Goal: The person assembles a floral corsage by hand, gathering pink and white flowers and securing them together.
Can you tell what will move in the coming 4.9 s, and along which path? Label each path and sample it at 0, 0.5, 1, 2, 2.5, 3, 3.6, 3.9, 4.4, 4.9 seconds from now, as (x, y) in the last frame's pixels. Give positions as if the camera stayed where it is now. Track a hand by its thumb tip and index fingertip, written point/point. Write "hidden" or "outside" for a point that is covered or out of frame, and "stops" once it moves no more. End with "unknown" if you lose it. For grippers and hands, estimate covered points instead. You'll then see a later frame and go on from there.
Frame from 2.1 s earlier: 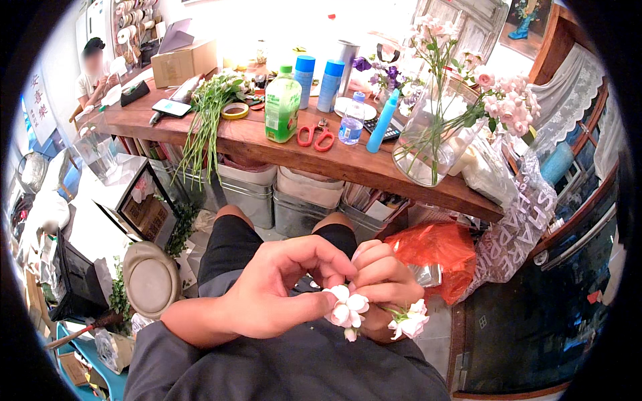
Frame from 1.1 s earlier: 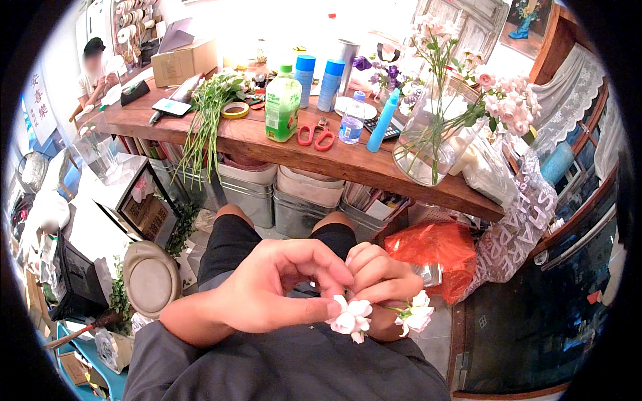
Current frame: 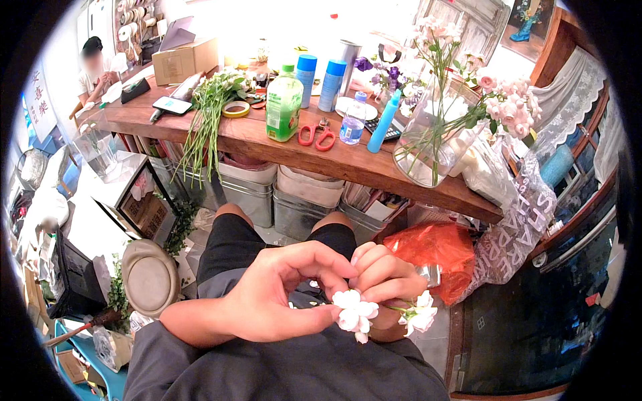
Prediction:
pale pink spray rose stem: (359, 312) (365, 314) (361, 312) (369, 283) (367, 283) (373, 283) (377, 290) (375, 291) (375, 295) (367, 295)
left hand: (336, 317)/(351, 274) (336, 316)/(353, 275) (341, 324)/(354, 264) (339, 315)/(345, 286) (342, 321)/(352, 290) (339, 320)/(366, 297) (335, 324)/(359, 303) (341, 323)/(370, 304) (336, 330)/(360, 313) (350, 326)/(375, 315)
right hand: (357, 305)/(358, 299) (361, 312)/(361, 301) (361, 312)/(357, 300) (373, 292)/(370, 276) (369, 290)/(371, 276) (369, 296)/(372, 279) (367, 301)/(378, 285) (363, 307)/(374, 285) (361, 307)/(376, 288) (347, 310)/(370, 295)

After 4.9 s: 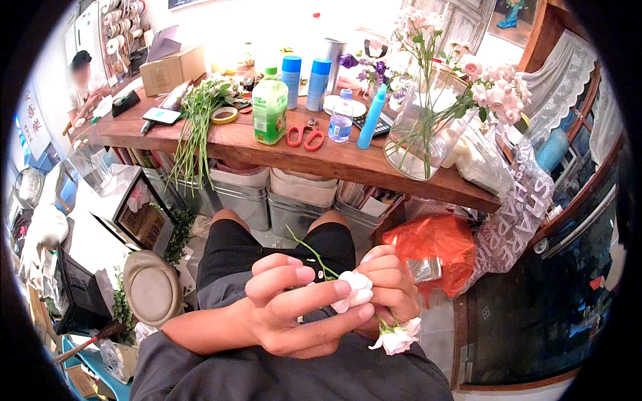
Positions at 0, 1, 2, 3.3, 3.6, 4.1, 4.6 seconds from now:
pale pink spray rose stem: (357, 293) (322, 316) (323, 300) (377, 252) (368, 253) (381, 256) (363, 233)
left hand: (342, 324)/(365, 312) (317, 217)/(323, 197) (281, 195)/(282, 176) (294, 269)/(300, 261) (289, 271)/(294, 255) (297, 283)/(296, 257) (292, 271)/(307, 257)
right hand: (338, 309)/(359, 292) (334, 319)/(329, 307) (323, 303)/(322, 294) (331, 274)/(320, 245) (307, 266)/(311, 254) (312, 275)/(329, 257) (332, 262)/(346, 229)

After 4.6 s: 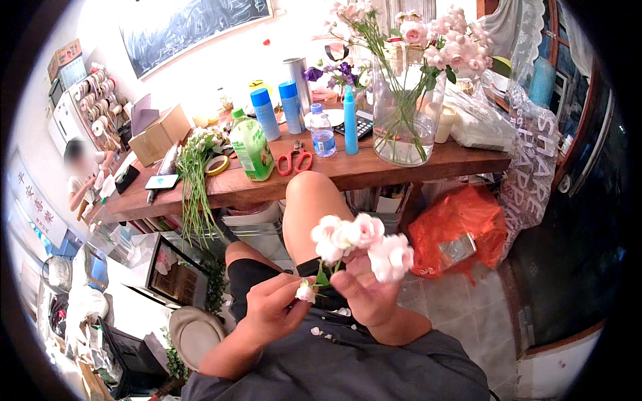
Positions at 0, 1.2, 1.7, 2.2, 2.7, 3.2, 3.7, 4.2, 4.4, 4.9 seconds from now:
pale pink spray rose stem: (359, 244) (367, 301) (376, 290) (375, 293) (356, 298) (336, 299) (331, 296) (330, 294) (330, 292) (323, 298)
left hand: (306, 297)/(315, 281) (341, 319)/(336, 297) (348, 312)/(352, 303) (363, 316)/(371, 313) (352, 311)/(365, 316) (332, 324)/(328, 336) (318, 310)/(328, 325) (310, 308)/(332, 316) (312, 308)/(329, 318) (312, 317)/(306, 326)
right hand: (328, 283)/(335, 247) (340, 317)/(344, 290) (356, 302)/(356, 285) (354, 302)/(359, 283) (346, 298)/(352, 282) (326, 306)/(341, 291) (325, 309)/(339, 297) (323, 306)/(339, 293) (323, 305)/(340, 293) (320, 315)/(330, 301)

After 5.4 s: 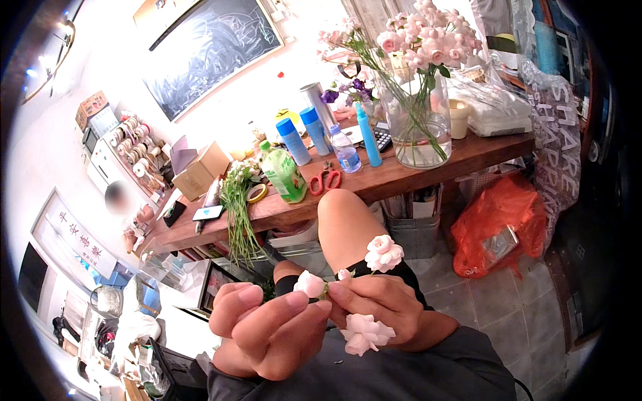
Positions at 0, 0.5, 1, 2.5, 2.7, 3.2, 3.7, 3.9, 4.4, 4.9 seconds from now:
pale pink spray rose stem: (325, 287) (324, 291) (321, 291) (361, 320) (354, 321) (341, 315) (343, 303) (338, 309) (346, 334) (341, 344)
left hand: (312, 304)/(325, 305) (310, 307)/(315, 308) (306, 305)/(307, 307) (355, 339)/(337, 360) (346, 339)/(340, 353) (354, 337)/(327, 349) (341, 324)/(327, 343) (352, 331)/(335, 346) (307, 351)/(307, 311) (302, 348)/(298, 322)
right hand: (333, 313)/(330, 287) (330, 313)/(330, 286) (326, 314)/(327, 290) (345, 333)/(347, 315) (343, 336)/(343, 317) (340, 324)/(342, 305) (342, 323)/(344, 310) (340, 329)/(339, 312) (341, 333)/(334, 324) (341, 339)/(332, 333)

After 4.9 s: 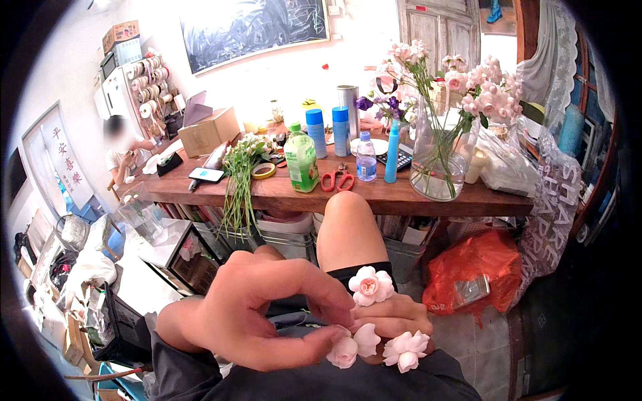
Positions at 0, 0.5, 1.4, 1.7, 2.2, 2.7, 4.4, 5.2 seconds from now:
pale pink spray rose stem: (366, 338) (397, 324) (389, 290) (386, 294) (380, 292) (380, 299) (380, 315) (384, 319)
left hand: (335, 337)/(343, 309) (318, 345)/(324, 299) (370, 309)/(370, 297) (369, 307)/(373, 299) (370, 306)/(363, 302) (357, 304)/(355, 298) (359, 331)/(373, 290) (359, 327)/(376, 297)
right hand: (350, 335)/(352, 327) (393, 335)/(383, 315) (386, 302)/(387, 296) (380, 310)/(393, 295) (374, 306)/(380, 296) (375, 315)/(380, 299) (379, 322)/(382, 318) (378, 332)/(377, 320)

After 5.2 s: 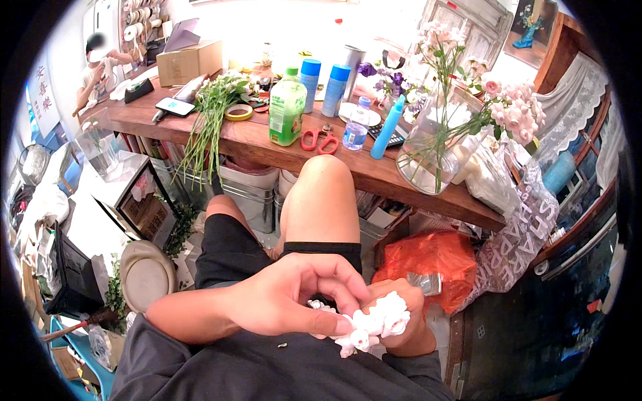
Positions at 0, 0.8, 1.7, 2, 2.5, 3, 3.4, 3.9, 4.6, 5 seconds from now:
pale pink spray rose stem: (367, 323) (368, 304) (373, 306) (372, 302) (374, 308) (373, 312) (380, 314) (375, 312) (371, 326) (364, 332)
left hand: (343, 332)/(365, 298) (340, 328)/(345, 309) (341, 337)/(371, 329) (333, 332)/(354, 325) (348, 326)/(356, 306) (340, 337)/(357, 322) (343, 342)/(369, 329) (342, 345)/(369, 338) (340, 330)/(354, 313) (337, 330)/(349, 313)
right hand: (355, 333)/(355, 319) (355, 309)/(365, 304) (358, 313)/(374, 310) (360, 304)/(369, 299) (357, 314)/(366, 303) (354, 316)/(365, 305) (357, 324)/(371, 310) (356, 321)/(370, 313) (352, 335)/(365, 320) (359, 344)/(362, 327)

